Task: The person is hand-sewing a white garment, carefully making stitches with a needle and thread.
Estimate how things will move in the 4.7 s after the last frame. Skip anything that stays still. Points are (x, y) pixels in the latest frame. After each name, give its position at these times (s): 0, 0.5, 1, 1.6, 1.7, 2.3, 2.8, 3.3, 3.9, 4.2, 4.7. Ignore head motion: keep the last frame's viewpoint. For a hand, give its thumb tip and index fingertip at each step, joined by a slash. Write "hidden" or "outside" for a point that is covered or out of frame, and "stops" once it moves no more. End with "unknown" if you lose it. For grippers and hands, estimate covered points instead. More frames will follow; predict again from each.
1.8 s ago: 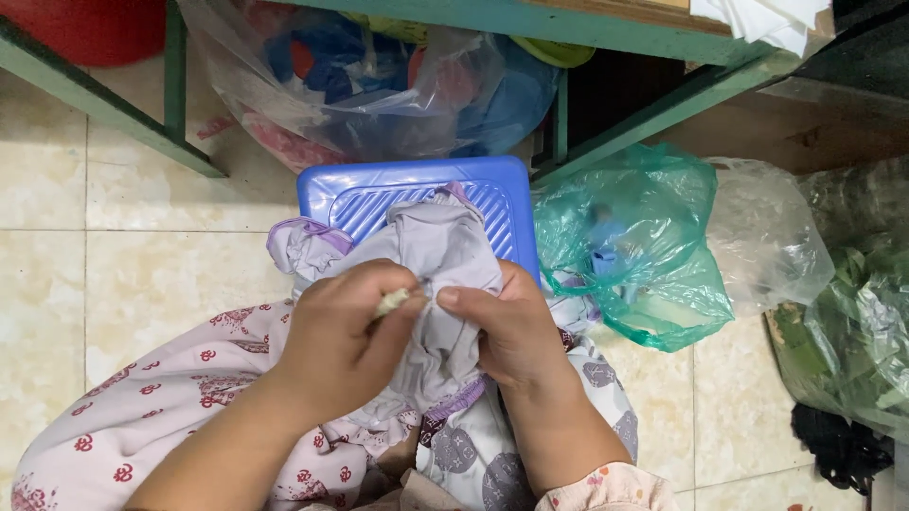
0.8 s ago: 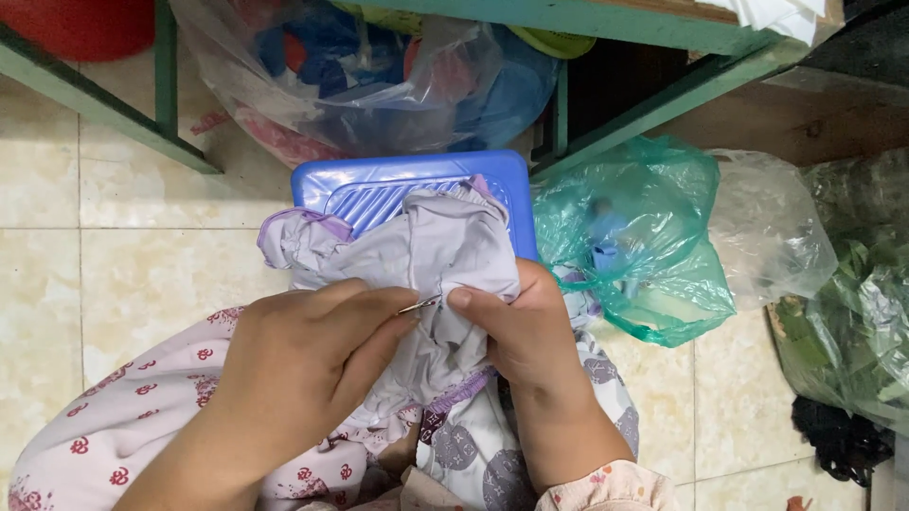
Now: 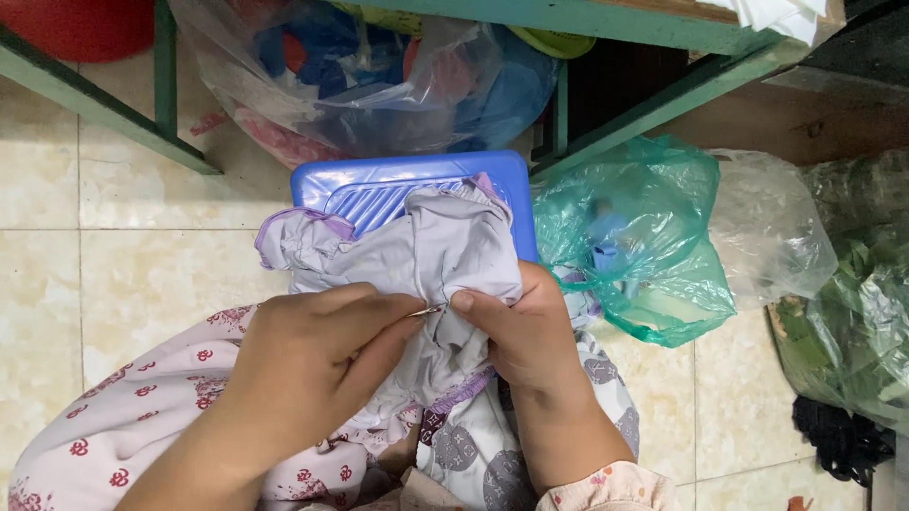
cream-handled seam ripper: (415, 314) (429, 310) (434, 310) (409, 314) (410, 322) (409, 318) (386, 315) (412, 320) (422, 327) (417, 323) (407, 327)
left hand: (407, 328)/(422, 307) (417, 324)/(430, 312) (423, 313)/(438, 319) (428, 323)/(435, 295) (421, 327)/(436, 302) (424, 323)/(429, 295) (415, 322)/(418, 299) (420, 313)/(411, 281) (423, 316)/(415, 282) (420, 311)/(409, 280) (405, 318)/(412, 282)
right hand: (468, 300)/(462, 292) (470, 300)/(466, 289) (461, 305)/(458, 295) (457, 301)/(452, 290) (458, 298)/(454, 291) (457, 293)/(454, 280) (463, 290)/(457, 280) (450, 300)/(446, 294) (442, 294)/(442, 289) (439, 296)/(438, 289) (445, 294)/(446, 292)

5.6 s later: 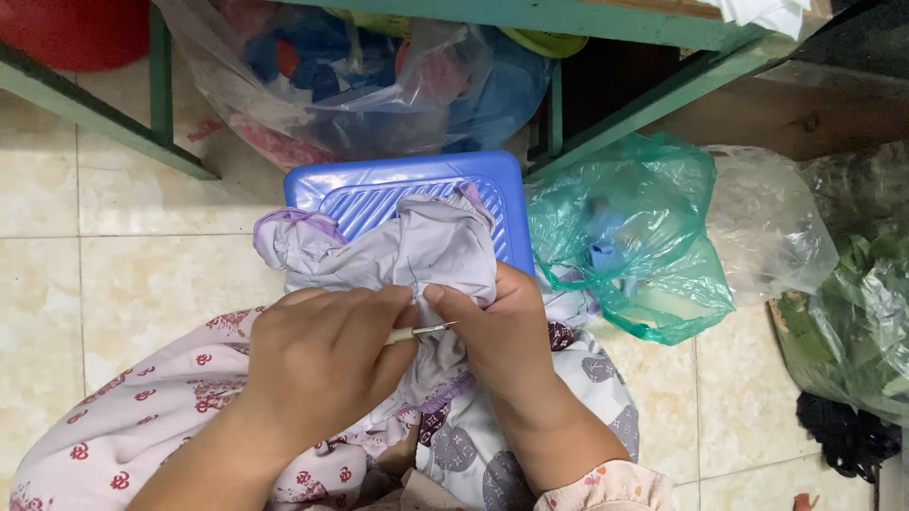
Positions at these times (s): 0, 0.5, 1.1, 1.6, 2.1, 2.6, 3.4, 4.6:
cream-handled seam ripper: (402, 334) (354, 291) (367, 307) (384, 310) (397, 314) (399, 313) (417, 309) (399, 320)
left hand: (404, 327)/(405, 300) (362, 279)/(357, 276) (393, 311)/(398, 302) (388, 327)/(393, 299) (388, 326)/(397, 300) (387, 328)/(397, 304) (400, 321)/(415, 310) (401, 318)/(412, 287)
right hand: (439, 296)/(440, 293) (441, 298)/(436, 292) (414, 318)/(412, 297) (444, 304)/(440, 280) (449, 302)/(446, 283) (448, 303)/(446, 287) (456, 305)/(451, 288) (436, 300)/(434, 290)

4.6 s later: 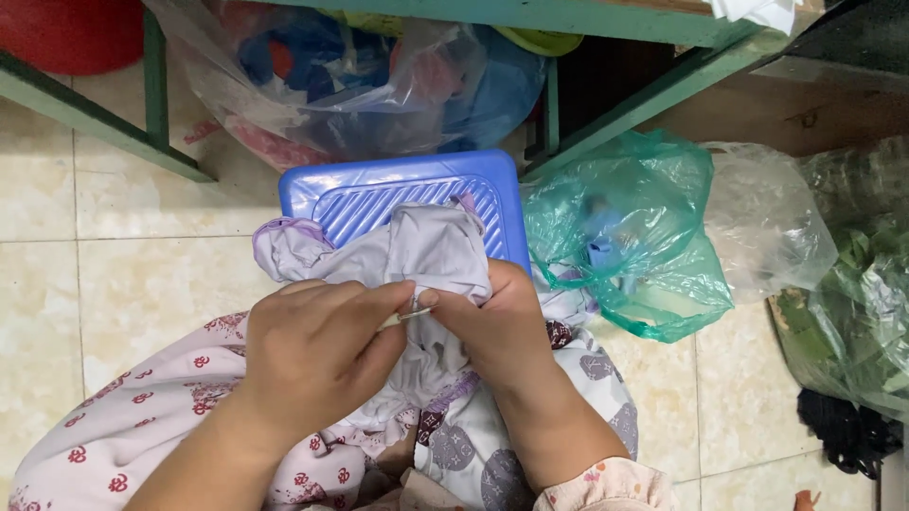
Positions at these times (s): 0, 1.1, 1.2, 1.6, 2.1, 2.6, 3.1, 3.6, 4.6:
pale lavender-white garment with purple trim: (416, 278) (409, 281) (409, 281) (410, 282) (412, 284) (410, 284) (411, 281) (410, 282) (401, 294)
cream-handled seam ripper: (393, 319) (394, 310) (394, 310) (402, 307) (401, 310) (375, 319) (403, 314) (391, 315) (354, 289)
left hand: (396, 318)/(405, 287) (383, 326)/(396, 297) (382, 327)/(396, 296) (386, 327)/(403, 306) (386, 325)/(401, 308) (392, 326)/(399, 300) (399, 303)/(397, 283) (391, 311)/(391, 284) (364, 289)/(355, 260)

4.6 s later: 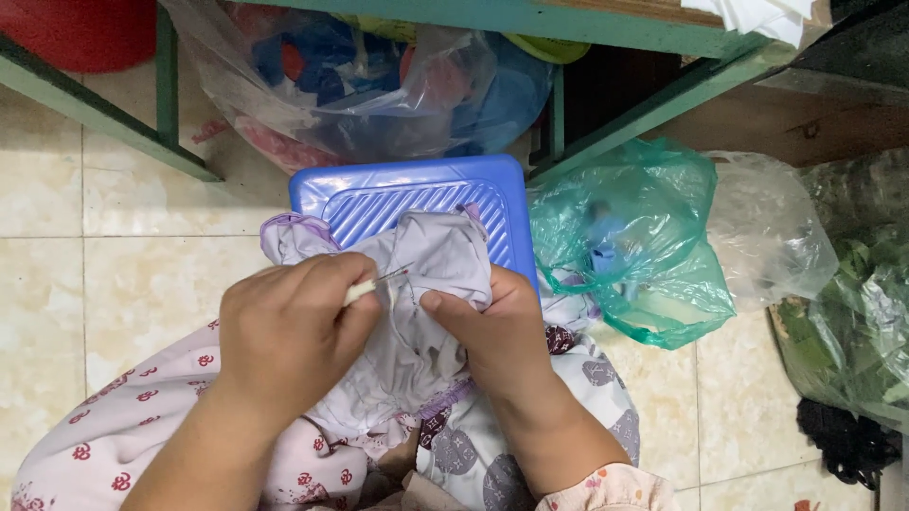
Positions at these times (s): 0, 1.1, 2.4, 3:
cream-handled seam ripper: (361, 290) (371, 317) (344, 278) (362, 289)
left hand: (370, 290)/(362, 261) (398, 323)/(405, 307) (391, 273)/(393, 273) (394, 278)/(398, 286)
right hand: (435, 304)/(430, 288) (441, 289)/(430, 285) (457, 259)/(451, 278) (450, 295)/(449, 285)

